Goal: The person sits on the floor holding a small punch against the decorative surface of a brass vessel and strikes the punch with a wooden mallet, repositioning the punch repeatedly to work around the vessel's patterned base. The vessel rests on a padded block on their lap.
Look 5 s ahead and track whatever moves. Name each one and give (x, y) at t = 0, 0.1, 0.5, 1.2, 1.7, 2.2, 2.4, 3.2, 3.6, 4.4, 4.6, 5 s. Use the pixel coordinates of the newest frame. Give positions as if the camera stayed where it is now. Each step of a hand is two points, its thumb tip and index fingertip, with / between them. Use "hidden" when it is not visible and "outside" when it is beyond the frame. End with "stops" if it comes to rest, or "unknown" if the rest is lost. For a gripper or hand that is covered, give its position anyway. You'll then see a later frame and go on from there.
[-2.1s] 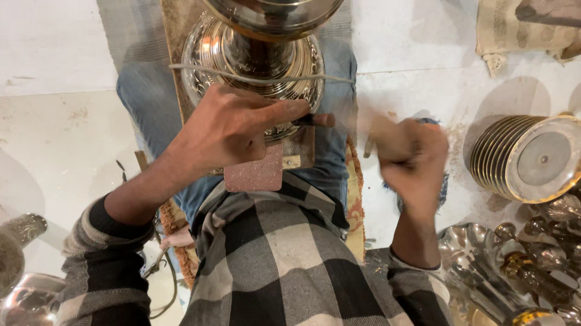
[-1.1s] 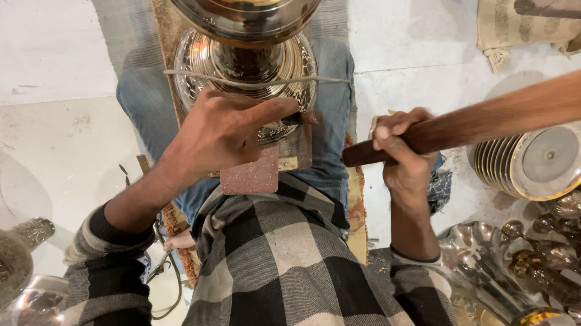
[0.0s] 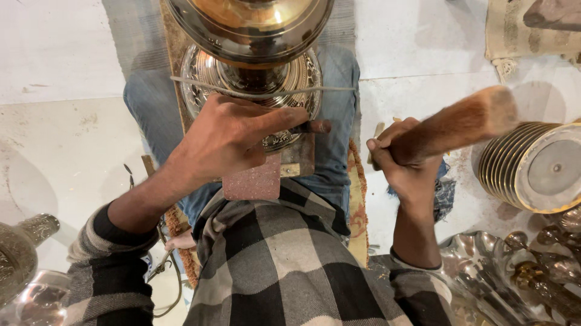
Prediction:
wooden mallet stick: (445, 129) (370, 128) (371, 130) (368, 123) (394, 143) (393, 144) (413, 132) (345, 125) (458, 154) (376, 139) (376, 143) (380, 150)
small dark metal punch: (309, 127) (310, 127) (311, 129) (304, 115) (310, 129) (312, 124) (307, 122) (306, 121) (309, 125) (311, 129) (312, 130) (314, 133)
left hand: (268, 128)/(301, 111) (269, 125)/(302, 110) (269, 123)/(304, 110) (257, 116)/(291, 103) (267, 119)/(305, 111) (255, 114)/(297, 106) (248, 118)/(294, 106) (256, 109)/(298, 103) (258, 114)/(297, 108) (264, 118)/(301, 110) (262, 117)/(300, 114) (267, 118)/(303, 116)
right hand: (375, 152)/(383, 147) (374, 153)/(382, 151) (372, 154)/(382, 152) (331, 159)/(343, 154) (346, 166)/(354, 163) (361, 161)/(367, 158) (365, 158)/(372, 155) (339, 156)/(347, 152) (364, 155)/(374, 156) (358, 159)/(367, 159) (358, 161)/(366, 159) (357, 165)/(362, 161)

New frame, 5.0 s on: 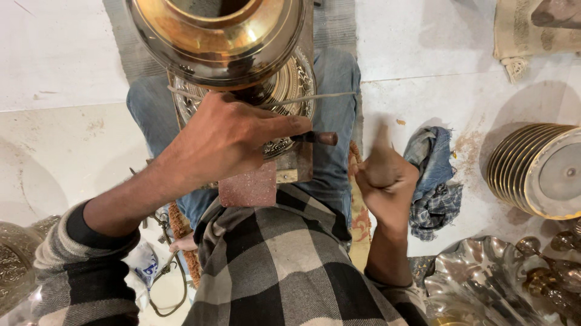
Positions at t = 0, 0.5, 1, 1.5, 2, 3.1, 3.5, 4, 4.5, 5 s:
wooden mallet stick: (382, 154) (385, 162) (429, 201) (359, 138) (395, 150) (276, 61) (278, 56) (283, 43) (296, 58) (317, 36)
small dark metal punch: (312, 138) (314, 137) (224, 86) (175, 94) (227, 76) (261, 90) (261, 88) (267, 83) (268, 88) (267, 81)
engraved brass vessel: (241, 81) (241, 81) (245, 82) (262, 73) (250, 74) (190, 110) stops
gray cord: (269, 103) (269, 103) (269, 103) (254, 93) (255, 91) (165, 96) stops
left hand: (265, 123)/(302, 121) (267, 123)/(303, 117) (238, 106)/(234, 82) (207, 107)/(191, 92) (247, 95)/(230, 63) (255, 87)/(240, 63) (257, 91)/(244, 68) (258, 92)/(249, 69) (261, 91)/(255, 69) (260, 91)/(257, 70)
right hand: (359, 169)/(364, 165) (359, 168)/(365, 164) (346, 163)/(361, 164) (297, 141)/(304, 139) (333, 173)/(343, 165) (384, 152)/(374, 95) (418, 148)/(424, 103) (390, 154)/(402, 112) (409, 167)/(417, 126) (408, 165)/(420, 122)

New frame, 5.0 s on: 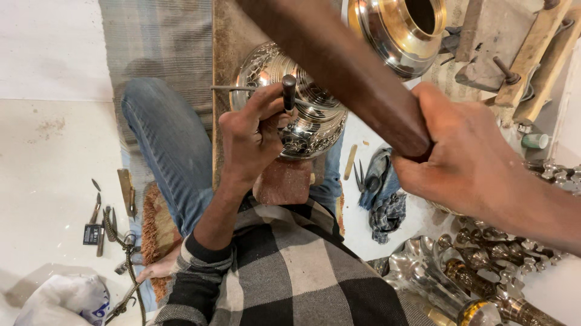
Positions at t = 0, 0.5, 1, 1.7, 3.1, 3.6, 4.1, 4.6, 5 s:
wooden mallet stick: (340, 63) (334, 65) (323, 76) (350, 62) (276, 67) (320, 56) (292, 75) (327, 54) (333, 61)
small dark metal punch: (289, 94) (294, 95) (296, 104) (292, 84) (285, 108) (292, 102) (291, 111) (302, 106) (303, 110)
left hand: (276, 103)/(286, 83) (279, 107)/(289, 82) (277, 108)/(290, 79) (277, 110)/(282, 74) (274, 107)/(289, 86) (265, 113)/(288, 85) (266, 114)/(293, 88) (268, 112)/(300, 92) (270, 109)/(303, 97)
right hand: (411, 164)/(417, 132) (417, 158)/(420, 131) (420, 156)/(421, 130) (392, 145)/(424, 135) (379, 149)/(377, 122) (380, 144)/(389, 125) (377, 142)/(388, 118) (377, 141)/(391, 121) (373, 142)/(388, 127)

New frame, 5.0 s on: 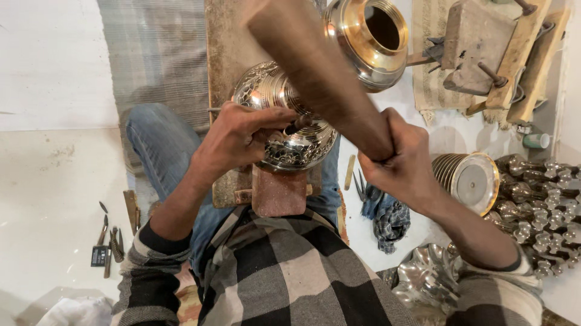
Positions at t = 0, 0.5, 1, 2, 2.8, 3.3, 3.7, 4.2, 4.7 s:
wooden mallet stick: (322, 77) (315, 107) (397, 119) (394, 137) (334, 92) (339, 72) (304, 87) (471, 180) (371, 160)
small dark metal punch: (298, 124) (294, 133) (302, 126) (300, 121) (290, 113) (291, 112) (288, 116) (306, 110) (318, 135)
left hand: (266, 125)/(296, 112) (269, 127)/(300, 120) (273, 123)/(303, 114) (272, 132)/(294, 109) (267, 132)/(286, 100) (270, 130)/(286, 102) (275, 129)/(289, 100) (284, 115)/(305, 94) (283, 130)/(319, 125)
right hand: (367, 151)/(380, 135) (367, 161)/(375, 143) (379, 160)/(393, 153) (408, 187)/(417, 174) (365, 186)/(371, 168) (347, 158)/(360, 160) (334, 162)/(358, 162) (350, 205)/(362, 193) (348, 191)/(356, 187)

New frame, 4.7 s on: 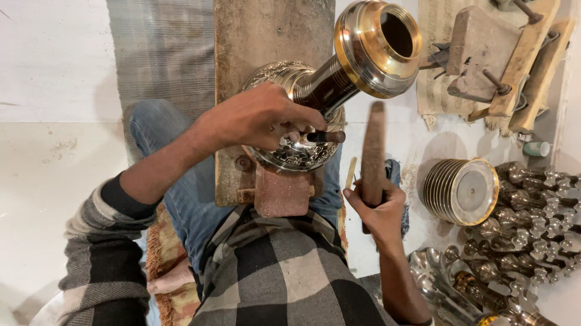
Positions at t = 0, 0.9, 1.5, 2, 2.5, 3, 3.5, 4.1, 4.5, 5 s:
wooden mallet stick: (373, 163) (400, 179) (415, 191) (372, 174) (385, 191) (433, 221) (351, 171) (349, 152) (366, 118) (356, 108)
small dark metal punch: (321, 137) (322, 142) (322, 147) (321, 153) (320, 156) (320, 154) (190, 109) (189, 71) (196, 53) (216, 111)
gray cord: hidden hidden hidden hidden hidden hidden (275, 115) (278, 97) (280, 94) (279, 103)
left hand: (286, 130)/(323, 126) (288, 136)/(326, 129) (286, 132)/(324, 133) (281, 130)/(326, 138) (289, 134)/(325, 143) (281, 134)/(317, 138) (214, 119)/(207, 99) (198, 74)/(201, 58) (212, 55)/(218, 31) (240, 116)/(231, 96)
right hand: (349, 193)/(357, 190) (373, 183)/(379, 177) (368, 187)/(378, 181) (365, 191)/(371, 189) (369, 189)/(372, 191) (365, 188)/(374, 186) (323, 188)/(335, 155) (314, 165)/(312, 154) (331, 140)/(323, 96) (323, 130)/(319, 98)

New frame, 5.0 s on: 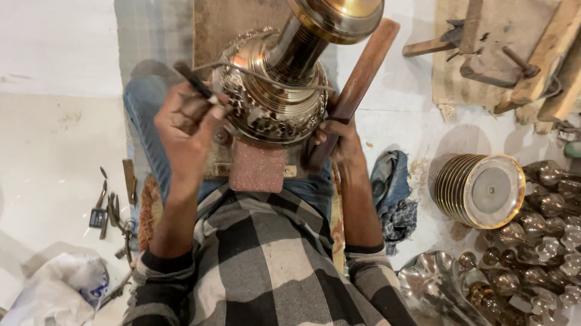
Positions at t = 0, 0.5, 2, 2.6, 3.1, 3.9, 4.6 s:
wooden mallet stick: (354, 91) (375, 159) (295, 118) (288, 124) (284, 125) (317, 137) (332, 148)
small dark metal punch: (199, 84) (234, 117) hidden hidden hidden hidden (291, 137)
left hand: (225, 91)/(214, 70) (239, 114)/(239, 100) (238, 127)/(249, 120) (241, 127)/(247, 127) (246, 126)/(243, 116) (237, 117)/(241, 126) (258, 123)/(292, 122)
right hand: (317, 113)/(317, 80) (311, 144)/(320, 138) (316, 116)/(330, 112) (329, 118)/(342, 117) (329, 127)/(335, 121) (348, 138)/(361, 134) (317, 180)/(328, 178)

